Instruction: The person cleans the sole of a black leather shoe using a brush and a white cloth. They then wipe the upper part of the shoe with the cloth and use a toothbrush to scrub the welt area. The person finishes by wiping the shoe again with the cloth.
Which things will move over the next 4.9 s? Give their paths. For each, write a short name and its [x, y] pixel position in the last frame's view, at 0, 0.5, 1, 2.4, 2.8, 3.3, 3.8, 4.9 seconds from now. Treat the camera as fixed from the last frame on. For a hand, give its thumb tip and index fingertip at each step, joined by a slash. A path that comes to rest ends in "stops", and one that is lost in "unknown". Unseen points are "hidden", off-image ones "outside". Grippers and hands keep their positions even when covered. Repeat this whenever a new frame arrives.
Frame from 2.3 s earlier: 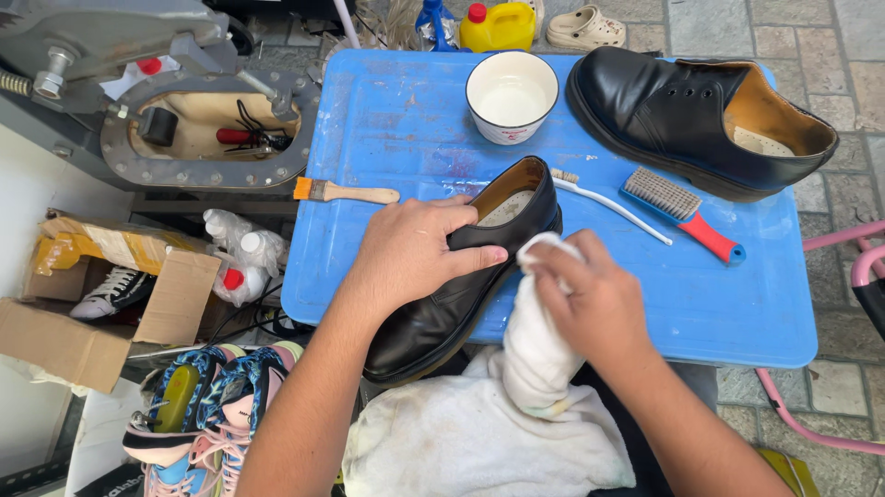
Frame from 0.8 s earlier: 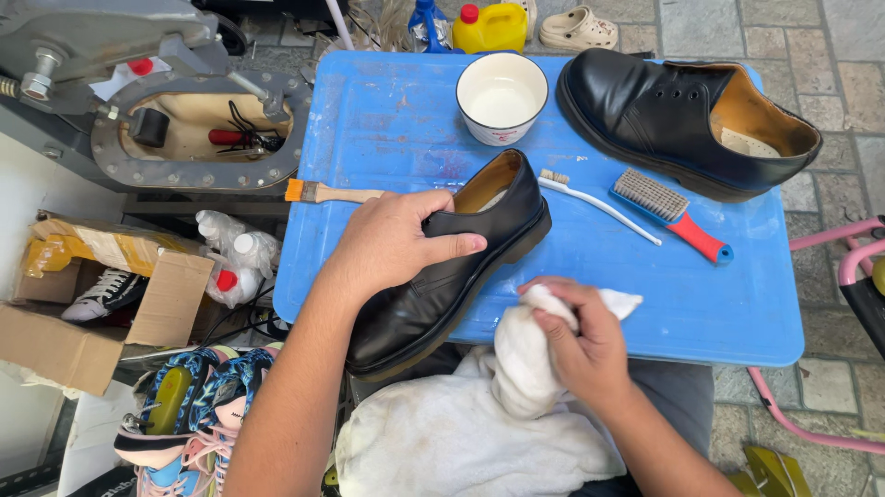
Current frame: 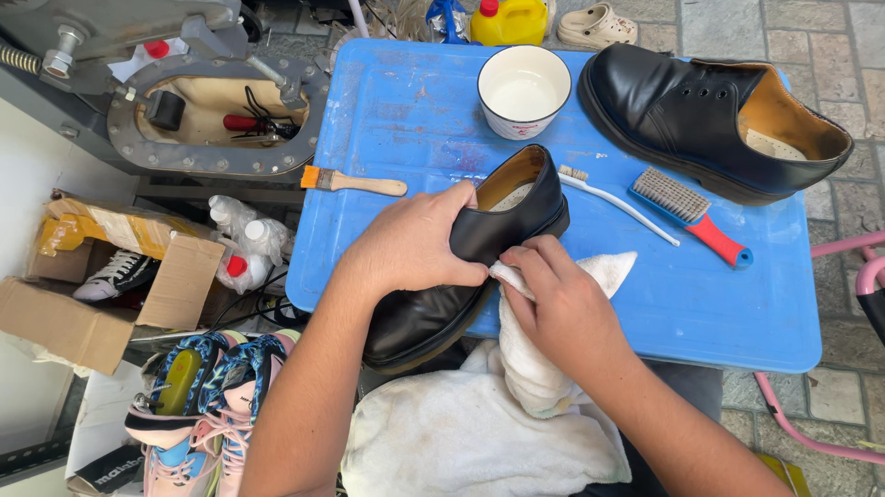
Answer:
white cloth: [505, 407] [505, 406] [504, 409] [470, 418] [505, 402] [512, 400] [509, 405] [494, 419]
left hand: [480, 277]/[469, 213] [482, 265]/[466, 200] [497, 250]/[469, 197] [500, 260]/[471, 214] [499, 259]/[470, 215] [504, 266]/[478, 216] stops
right hand: [503, 287]/[507, 258] [496, 290]/[494, 272] [491, 310]/[478, 290] [451, 354]/[447, 335] [529, 249]/[543, 237] [587, 224]/[599, 216] [548, 258]/[554, 243] [511, 297]/[515, 283]

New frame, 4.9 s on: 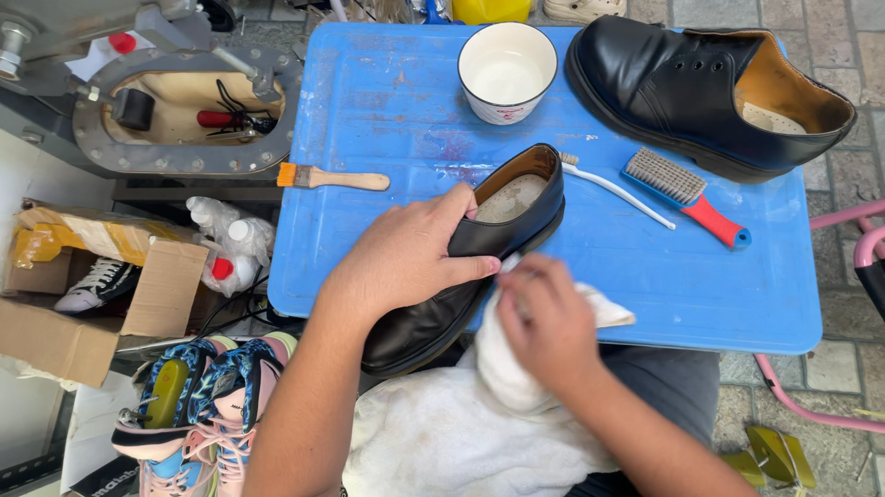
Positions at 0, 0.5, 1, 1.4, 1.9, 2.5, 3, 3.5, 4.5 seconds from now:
black leather shoe: [465, 262] [443, 243] [426, 244] [425, 243] [427, 251] [479, 223] [482, 203] [485, 198] [489, 198]
white cloth: [491, 417] [502, 409] [490, 416] [510, 387] stops
left hand: [498, 269]/[466, 216] [465, 239]/[446, 196] [434, 279]/[428, 227] [430, 286]/[425, 234] [398, 303]/[352, 232] [413, 255]/[368, 220] [539, 225]/[437, 156] [441, 206]/[426, 156] [387, 210]/[360, 173]
right hand: [504, 294]/[506, 280] [589, 302]/[594, 291] [598, 482]/[572, 451] [634, 489]/[597, 427] [531, 289]/[548, 178] [579, 191]/[575, 155] [589, 187]/[584, 153] [595, 184]/[580, 153] [597, 193]/[583, 156]

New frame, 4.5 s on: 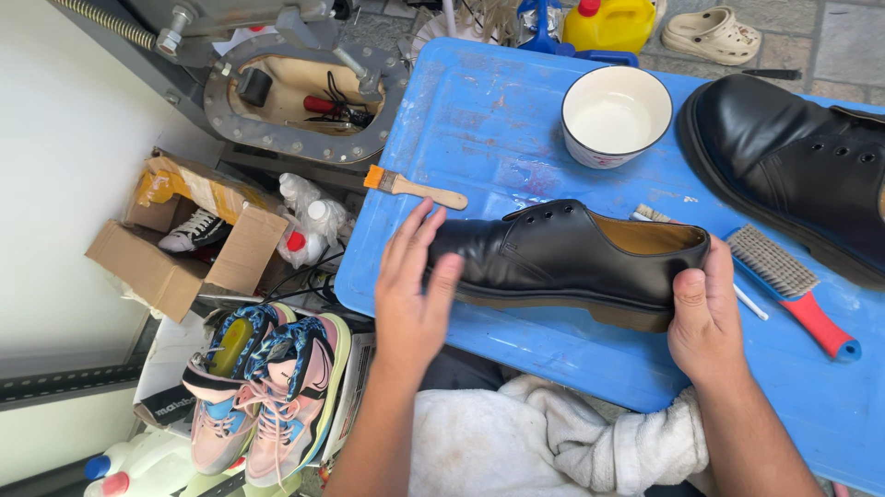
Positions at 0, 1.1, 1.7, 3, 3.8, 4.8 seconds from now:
black leather shoe: [564, 260] [553, 265] [511, 254] [531, 278] [559, 240] [573, 232]
white toothbrush: [737, 293] [737, 293] [730, 245] [646, 118] [675, 385] [723, 367]
left hand: [459, 258]/[438, 214] [553, 285]/[521, 246] [525, 306]/[501, 265] [602, 422]/[587, 389] [620, 326]/[600, 298] [658, 297]/[629, 282]
right hand: [686, 276]/[677, 228] [611, 337]/[650, 228] [695, 295]/[696, 252] [670, 129]/[651, 118] [653, 372]/[671, 367] [679, 350]/[697, 351]

